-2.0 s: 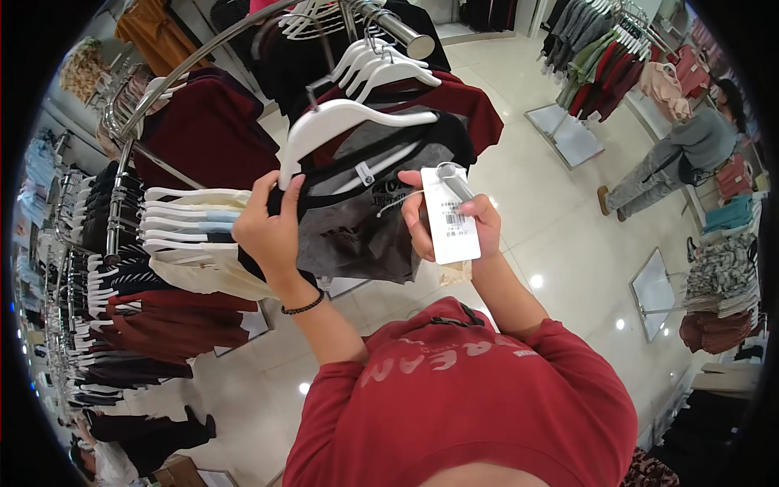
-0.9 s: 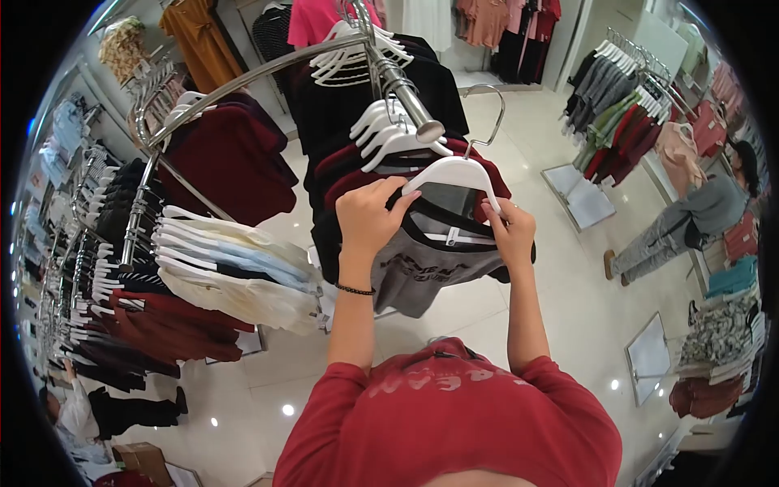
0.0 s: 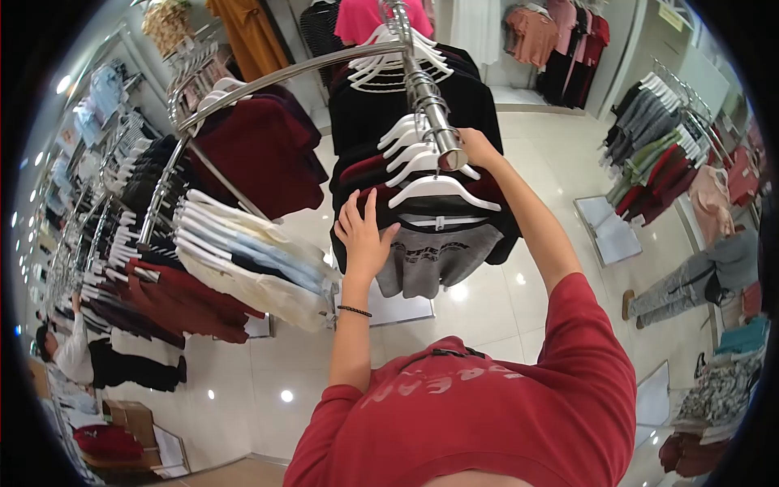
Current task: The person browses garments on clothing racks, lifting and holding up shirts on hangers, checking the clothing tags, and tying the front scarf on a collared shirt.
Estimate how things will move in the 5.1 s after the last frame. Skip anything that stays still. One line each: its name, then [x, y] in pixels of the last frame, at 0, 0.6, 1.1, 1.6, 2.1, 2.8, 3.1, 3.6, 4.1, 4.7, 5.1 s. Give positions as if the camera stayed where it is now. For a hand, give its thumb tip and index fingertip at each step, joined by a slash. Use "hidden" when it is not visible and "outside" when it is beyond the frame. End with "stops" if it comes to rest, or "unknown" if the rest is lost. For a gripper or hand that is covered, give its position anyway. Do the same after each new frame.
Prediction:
grey T-shirt with black sleeves on a white hanger: hidden [548, 185] [614, 259] [467, 242] [340, 249] [298, 234] [293, 237] [307, 261] [349, 225] [338, 223] [256, 292]
left hand: [396, 226]/[373, 190] [395, 207]/[389, 207] [493, 260]/[491, 219] [260, 238]/[274, 238] [134, 276]/[143, 234] [149, 268]/[147, 261] [149, 272]/[147, 266] [174, 274]/[193, 244] [323, 295]/[320, 288] [307, 289]/[318, 285] [223, 323]/[226, 282]
right hand: [451, 141]/[450, 139] [581, 116]/[591, 133] [670, 125]/[679, 145] [575, 27]/[588, 73] outside [259, 25]/[291, 36] [269, 25]/[303, 38] [260, 23]/[315, 24] [335, 26]/[383, 32] [304, 33]/[353, 43] [281, 91]/[299, 106]

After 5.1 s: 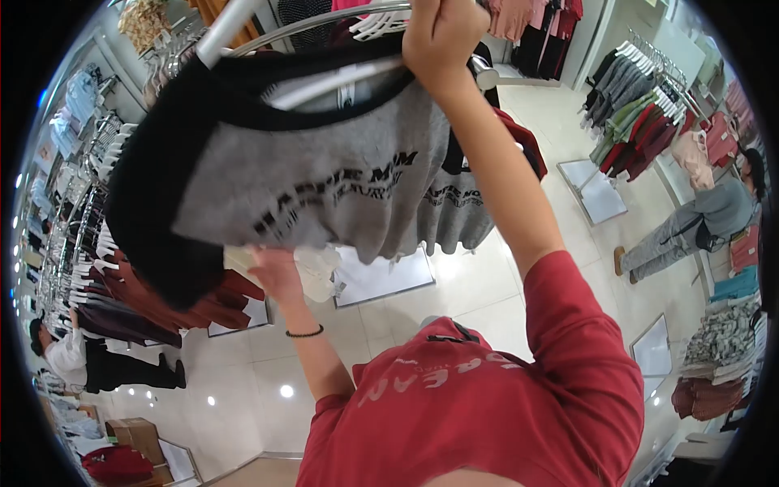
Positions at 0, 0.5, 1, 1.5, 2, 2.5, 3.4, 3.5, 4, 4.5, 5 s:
grey T-shirt with black sleeves on a white hanger: [329, 185] [470, 219] [481, 207] [490, 212] [497, 203] [492, 205] [496, 200] [478, 200] [399, 157] [414, 179] [457, 315]
left hand: [247, 273]/[250, 225] [392, 278]/[397, 249] [312, 194]/[333, 182] [322, 197]/[336, 180] [278, 145]/[284, 144] [284, 140]/[290, 137] [433, 75]/[404, 79] [415, 62]/[384, 63] outside/[263, 10] [283, 89]/[274, 96] [396, 141]/[412, 133]
right hand: outside [451, 26]/[398, 39] [528, 35]/[492, 37] [559, 45]/[539, 45] [573, 52]/[563, 48] [570, 65]/[554, 57] [524, 57]/[481, 40] [509, 58]/[479, 58] [497, 239]/[468, 236] [576, 161]/[565, 142] [400, 152]/[388, 143]

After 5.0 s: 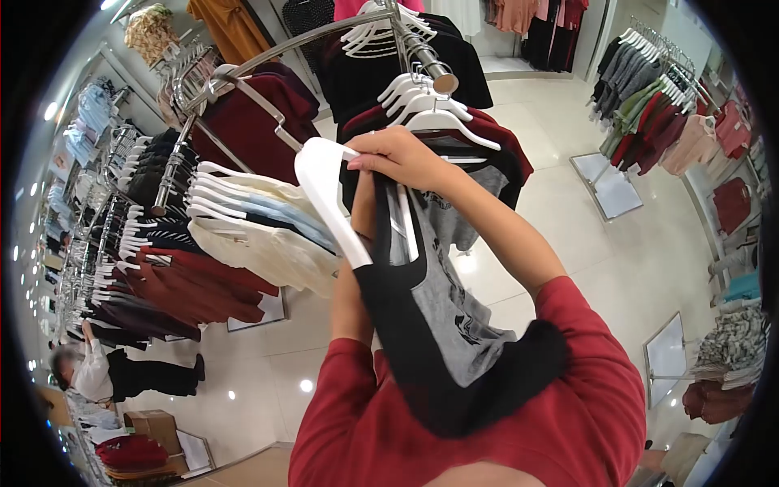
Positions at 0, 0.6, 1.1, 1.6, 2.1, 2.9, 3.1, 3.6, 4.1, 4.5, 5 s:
grey T-shirt with black sleeves on a white hanger: [444, 310] [451, 241] [446, 207] [435, 195] [440, 206] stops
light blue buttoned blouse on a white hanger: [292, 217] [292, 217] [292, 217] [292, 217] [292, 217] [272, 201] [288, 199] [317, 174] [327, 156] [321, 195] [309, 191]
left hand: [367, 151]/[388, 141] [332, 254]/[341, 233] [383, 257]/[385, 249] [369, 267]/[369, 262] [239, 232]/[229, 233] [228, 230]/[217, 222] [217, 235]/[207, 229] [204, 229]/[192, 221] [270, 233]/[265, 200] [210, 270]/[219, 240] [219, 262]/[224, 251]
right hand: [354, 166]/[346, 157] [507, 176]/[512, 166] [468, 139]/[476, 134] [463, 138]/[476, 118] [397, 217]/[393, 212] [242, 203]/[241, 192] [242, 186]/[244, 174] [309, 97]/[317, 87] [372, 65]/[385, 58] [373, 58]/[391, 50] [339, 73]/[354, 63]

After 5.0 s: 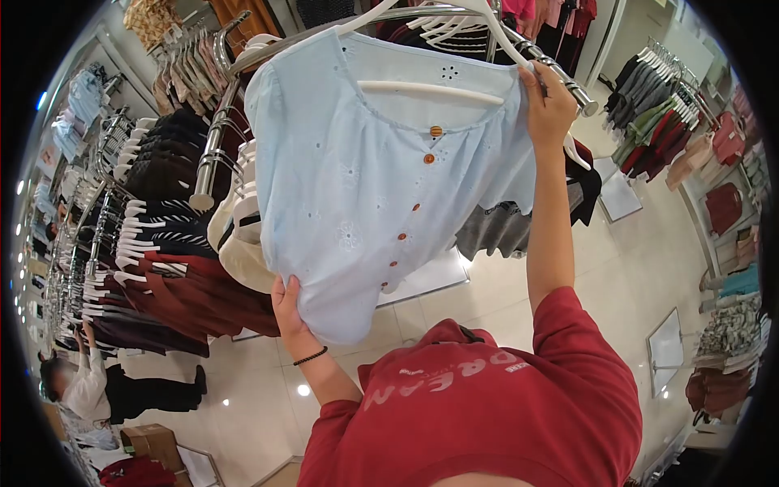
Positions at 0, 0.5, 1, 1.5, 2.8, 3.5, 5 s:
light blue buttoned blouse on a white hanger: [389, 189] [370, 200] [367, 192] [367, 198] [497, 260] [503, 230] [511, 166]
left hand: [289, 276]/[290, 261] [248, 300]/[261, 256] [228, 287]/[224, 264] [245, 294]/[246, 260] [278, 396]/[273, 350] [367, 243]/[356, 208] [395, 217]/[392, 201]
right hand: [520, 68]/[529, 63] [505, 74]/[512, 69] [509, 92]/[514, 87] [487, 96]/[494, 90] [453, 108]/[439, 102] [469, 144]/[451, 123] [489, 28]/[490, 22]

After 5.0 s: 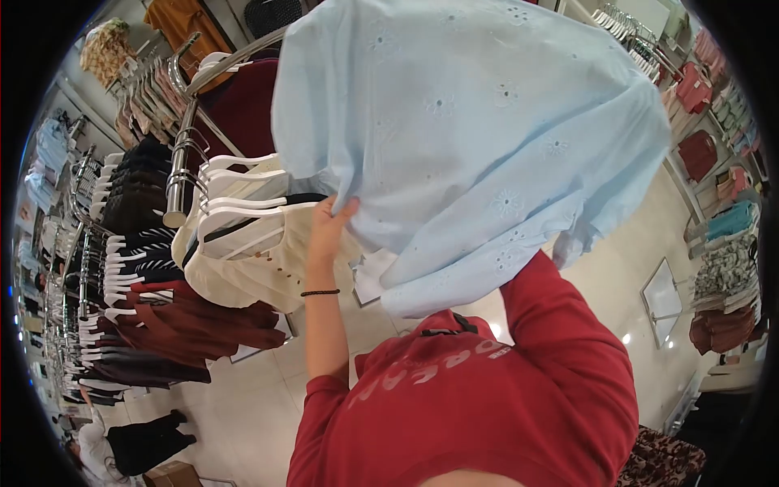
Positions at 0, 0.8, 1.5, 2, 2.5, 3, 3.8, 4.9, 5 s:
light blue buttoned blouse on a white hanger: [469, 140] [512, 161] [512, 141] [496, 147] [301, 207] [336, 225] [468, 188] [481, 213] [481, 210]
left hand: [358, 205]/[354, 191] [317, 252]/[348, 241] [418, 272]/[387, 229] [399, 258]/[389, 227] [285, 257]/[297, 226] [280, 278]/[301, 243] [279, 273]/[332, 246] [458, 151]/[438, 152] [454, 157]/[435, 160]
right hand: [418, 9]/[420, 4] outside/[437, 1] [424, 6]/[431, 11] [419, 14]/[425, 23] [400, 22]/[416, 31] [430, 54]/[440, 47] [542, 134]/[550, 142] [547, 146]/[558, 147] [543, 148]/[553, 147]

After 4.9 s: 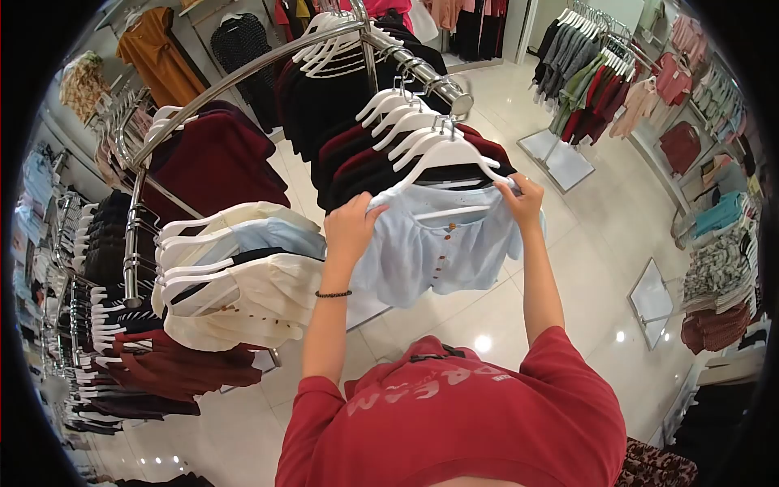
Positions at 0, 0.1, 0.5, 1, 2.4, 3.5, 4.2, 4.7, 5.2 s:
light blue buttoned blouse on a white hanger: [438, 250] [438, 246] [440, 227] [436, 222] stops
cream buttoned blouse on a white hanger: [250, 310] [250, 310] [250, 310] [250, 310] [271, 329] [272, 323] [247, 328] [232, 328] [221, 336]
left hand: [386, 207]/[365, 210] [384, 214]/[365, 218] [374, 217]/[359, 199] [232, 325]/[214, 322] [224, 359]/[230, 357] [229, 374]/[236, 370] [224, 346]/[211, 334] [219, 327]/[209, 317] [197, 334]/[192, 332]
right hand: [494, 184]/[508, 182] [490, 186]/[503, 182] [469, 177]/[485, 161] [302, 297]/[287, 280] [318, 282]/[319, 276] [325, 293]/[325, 292] [314, 300]/[322, 286] [227, 322]/[221, 315] [233, 310]/[225, 305]

